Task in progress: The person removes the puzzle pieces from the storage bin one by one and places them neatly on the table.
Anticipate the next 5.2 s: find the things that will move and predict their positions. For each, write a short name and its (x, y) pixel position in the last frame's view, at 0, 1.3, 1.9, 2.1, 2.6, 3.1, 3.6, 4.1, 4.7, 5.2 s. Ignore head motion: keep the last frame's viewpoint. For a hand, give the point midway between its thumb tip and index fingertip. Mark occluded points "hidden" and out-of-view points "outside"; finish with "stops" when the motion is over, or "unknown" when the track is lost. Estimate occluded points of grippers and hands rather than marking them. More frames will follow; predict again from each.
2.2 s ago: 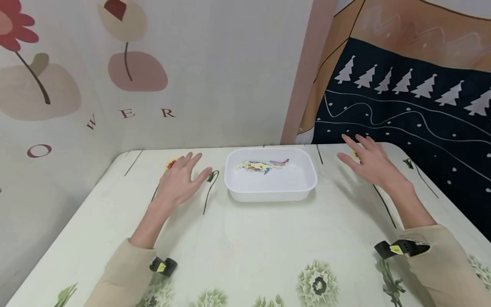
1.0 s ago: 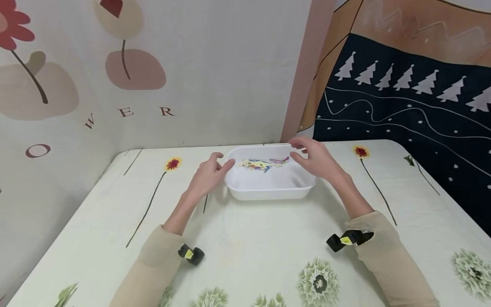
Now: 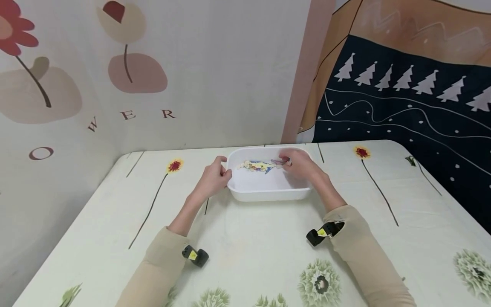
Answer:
purple curved puzzle piece: (278, 162) (276, 164) (279, 157) (283, 153) (291, 145) (303, 139) (318, 145) (319, 156) (320, 161) (321, 164)
right hand: (276, 162) (274, 170) (276, 163) (279, 160) (288, 152) (302, 147) (316, 152) (318, 163) stops

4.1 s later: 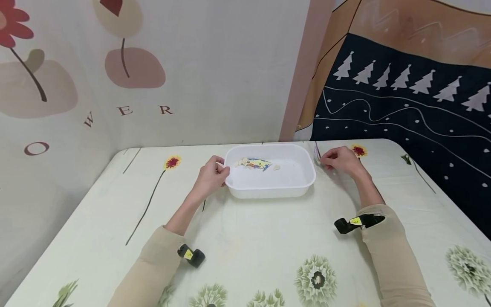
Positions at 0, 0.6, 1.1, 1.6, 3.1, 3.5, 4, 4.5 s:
right hand: (316, 161) (317, 165) (318, 163) (318, 155) (291, 147) (279, 155) (272, 162) (268, 166)

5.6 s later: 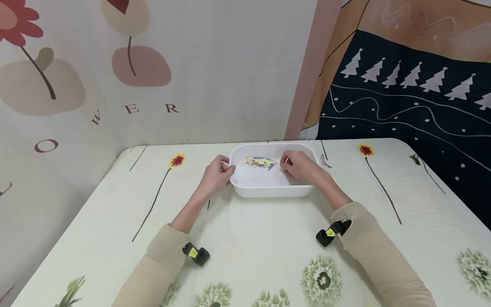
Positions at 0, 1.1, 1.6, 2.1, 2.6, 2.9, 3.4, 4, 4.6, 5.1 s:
small yellow-green puzzle piece: hidden (283, 159) (289, 150) (305, 139) (322, 142) (328, 148) (333, 156) (336, 161) stops
right hand: (276, 166) (278, 154) (285, 150) (304, 140) (320, 142) (326, 147) (331, 156) (334, 161) (336, 161) (332, 150)

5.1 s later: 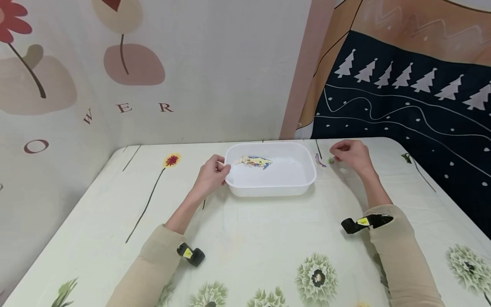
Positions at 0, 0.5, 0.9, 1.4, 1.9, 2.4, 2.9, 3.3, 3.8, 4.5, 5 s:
large yellow and blue puzzle piece: (259, 162) (259, 162) (259, 162) (259, 162) (259, 162) (259, 162) (260, 165) (260, 167) (263, 156) (282, 146) (301, 145)
right hand: (326, 150) (318, 141) (307, 140) (285, 145) (267, 150) (258, 157) (256, 164) (258, 168) (260, 157) (279, 147) (299, 146)

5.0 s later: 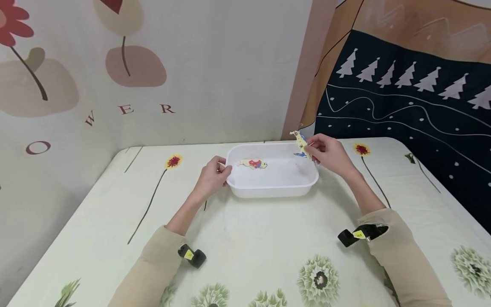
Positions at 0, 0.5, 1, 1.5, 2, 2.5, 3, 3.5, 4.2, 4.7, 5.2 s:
large yellow and blue puzzle piece: (302, 145) (322, 146) (334, 151) (341, 158) (343, 162) stops
right hand: (300, 147) (321, 146) (334, 152) (342, 160) (344, 165) (347, 165) (343, 156) (329, 150) (306, 151) (298, 150) (278, 150)

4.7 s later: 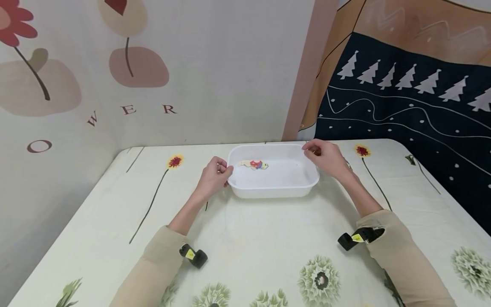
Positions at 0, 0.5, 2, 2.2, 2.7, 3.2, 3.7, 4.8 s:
small cream puzzle piece with dark dot: (265, 166) (265, 166) (265, 166) (266, 166) (268, 160) (277, 153) (292, 145) (331, 142)
right hand: (299, 151) (279, 151) (258, 167) (260, 168) (260, 162) (271, 153) (288, 144) (329, 140)

